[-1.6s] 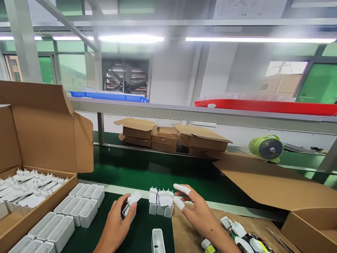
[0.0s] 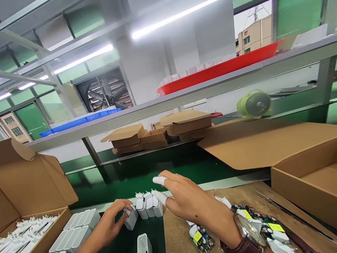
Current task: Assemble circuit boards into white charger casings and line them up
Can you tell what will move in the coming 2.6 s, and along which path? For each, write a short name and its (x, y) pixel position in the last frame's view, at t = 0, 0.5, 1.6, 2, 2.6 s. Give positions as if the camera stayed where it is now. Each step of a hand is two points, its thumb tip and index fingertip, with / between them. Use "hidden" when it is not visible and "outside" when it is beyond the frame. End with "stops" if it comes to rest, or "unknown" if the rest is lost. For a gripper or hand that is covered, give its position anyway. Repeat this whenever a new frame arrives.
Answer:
left hand: (127, 213)/(131, 212) (129, 223)/(131, 207) (128, 224)/(124, 224) (136, 231)/(129, 226) (133, 233)/(126, 214)
right hand: (170, 195)/(156, 191) (172, 198)/(162, 198) (167, 216)/(154, 217) (160, 228)/(147, 224) (136, 209)/(132, 213)

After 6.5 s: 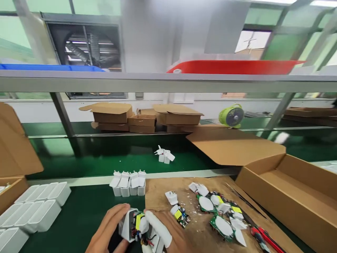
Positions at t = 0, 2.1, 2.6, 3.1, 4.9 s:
white charger casing: (128, 225) hidden hidden (122, 224) (134, 221)
circuit board with white plug cap: (144, 229) hidden hidden (129, 242) (137, 205)

